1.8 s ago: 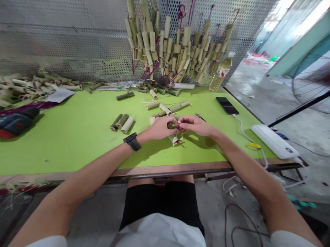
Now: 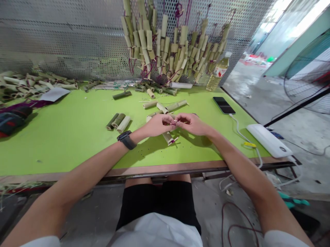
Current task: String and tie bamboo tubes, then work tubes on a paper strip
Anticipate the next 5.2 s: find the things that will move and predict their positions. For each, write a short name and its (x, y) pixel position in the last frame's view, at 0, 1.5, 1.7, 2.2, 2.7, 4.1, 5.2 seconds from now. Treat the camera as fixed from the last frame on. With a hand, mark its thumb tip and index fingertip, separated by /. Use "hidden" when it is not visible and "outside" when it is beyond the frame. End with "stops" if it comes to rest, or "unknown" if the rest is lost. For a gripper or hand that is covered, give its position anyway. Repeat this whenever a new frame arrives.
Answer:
left hand: (179, 129)/(175, 128) (174, 124)/(171, 127) (174, 124)/(171, 127) (174, 125)/(171, 125) (175, 126)/(170, 125) (173, 126)/(171, 127) (176, 125)/(169, 124)

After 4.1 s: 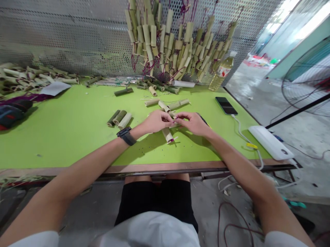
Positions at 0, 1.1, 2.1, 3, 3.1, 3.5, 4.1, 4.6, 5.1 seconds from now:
left hand: (175, 125)/(172, 126) (177, 123)/(171, 122) (178, 123)/(170, 128) (179, 123)/(174, 127) (178, 122)/(174, 126) (177, 120)/(172, 125) stops
right hand: (174, 120)/(173, 122) (173, 123)/(172, 124) (174, 122)/(172, 123) (174, 123)/(172, 121) (174, 123)/(172, 122) (174, 120)/(171, 118) (174, 120)/(177, 120) (174, 119)/(173, 119) (178, 111)/(177, 115)

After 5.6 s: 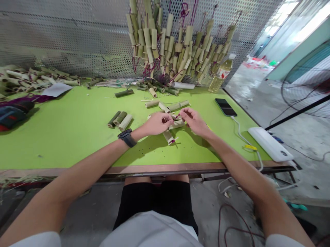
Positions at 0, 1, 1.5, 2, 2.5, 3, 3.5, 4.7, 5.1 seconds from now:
small bamboo peg: (173, 141) (173, 141) (173, 141) (173, 141) (173, 141) (173, 141) (173, 141) (176, 148) (177, 146)
left hand: (173, 122)/(171, 126) (176, 118)/(172, 123) (174, 122)/(172, 126) (171, 118)/(175, 118) (165, 118)/(163, 118) (165, 126)/(174, 126) (173, 116)/(175, 116) (170, 148)/(176, 144) (175, 146)/(179, 139)
right hand: (178, 111)/(178, 116) (174, 119)/(173, 120) (177, 121)/(181, 126) (190, 111)/(198, 122) (192, 115)/(208, 123) (184, 120)/(186, 119) (183, 124)/(182, 115) (177, 150)/(187, 147) (181, 149)/(185, 150)

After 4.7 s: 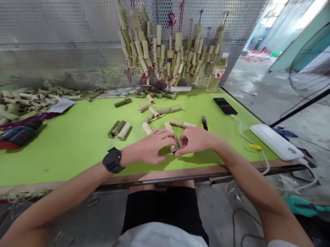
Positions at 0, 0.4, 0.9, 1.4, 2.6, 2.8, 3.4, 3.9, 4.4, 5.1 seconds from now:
small bamboo peg: (175, 153) (176, 151) (179, 151) (187, 160) (175, 135) (172, 134) (170, 136) (169, 131) stops
left hand: (168, 155)/(173, 150) (173, 151)/(177, 144) (175, 151)/(176, 141) (174, 149)/(176, 142) (170, 137)/(169, 142) (171, 135)/(168, 139) (170, 134)/(169, 138) (168, 133)/(168, 125) (167, 134)/(170, 122) (166, 134)/(171, 124)
right hand: (175, 156)/(186, 151) (180, 154)/(184, 155) (185, 154)/(186, 154) (194, 167)/(195, 166) (173, 139)/(175, 140) (169, 138)/(172, 139) (168, 138)/(168, 138) (170, 135)/(168, 131) stops

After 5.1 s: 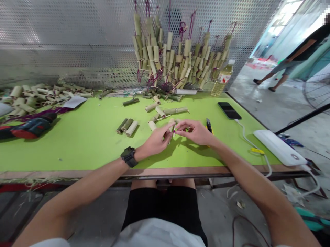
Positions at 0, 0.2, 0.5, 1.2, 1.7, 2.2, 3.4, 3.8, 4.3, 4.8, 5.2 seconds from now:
small bamboo peg: (174, 131) (173, 134) (175, 137) (174, 132) (172, 133) (171, 137) (170, 135) (172, 133) (171, 132) stops
left hand: (172, 133)/(178, 124) (172, 133)/(177, 129) (173, 134)/(177, 134) (177, 134)/(179, 133) (177, 134)/(175, 140) (176, 133)/(171, 140) (176, 129)/(169, 128) (177, 133)/(176, 132) (169, 134)/(175, 134) (167, 129)/(170, 134) (170, 134)/(168, 136)
right hand: (176, 134)/(174, 130) (176, 135)/(175, 132) (176, 133)/(178, 132) (177, 132)/(178, 133) (176, 134)/(172, 134) (176, 130)/(172, 129) (173, 134)/(168, 133) (174, 131)/(176, 133) (173, 130)/(173, 132) (170, 134)/(169, 136) (170, 132)/(171, 135)

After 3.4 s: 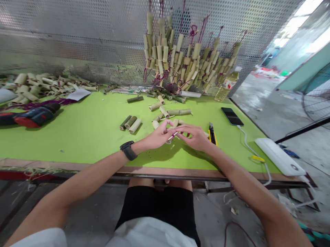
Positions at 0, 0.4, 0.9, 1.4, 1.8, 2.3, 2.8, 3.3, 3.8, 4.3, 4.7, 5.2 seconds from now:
small bamboo peg: (173, 136) (176, 133) (175, 132) (173, 133) (173, 133) (176, 135) (173, 134) (169, 130) (165, 131) (162, 132) (163, 131) (163, 128)
left hand: (180, 130)/(173, 128) (181, 134)/(179, 133) (172, 134)/(178, 135) (171, 130)/(173, 135) (173, 135)/(171, 136) (174, 136)/(169, 137) (171, 135)/(176, 134) (170, 128)/(167, 131) (166, 136)/(163, 135) (164, 135)/(163, 135) (166, 136)/(163, 135) (166, 132)/(163, 133)
right hand: (176, 135)/(171, 133) (178, 132)/(179, 134) (177, 130)/(177, 133) (174, 134)/(171, 137) (174, 133)/(174, 136) (174, 131)/(174, 135) (172, 132)/(173, 135) (168, 130)/(171, 135) (164, 136)/(164, 141) unknown

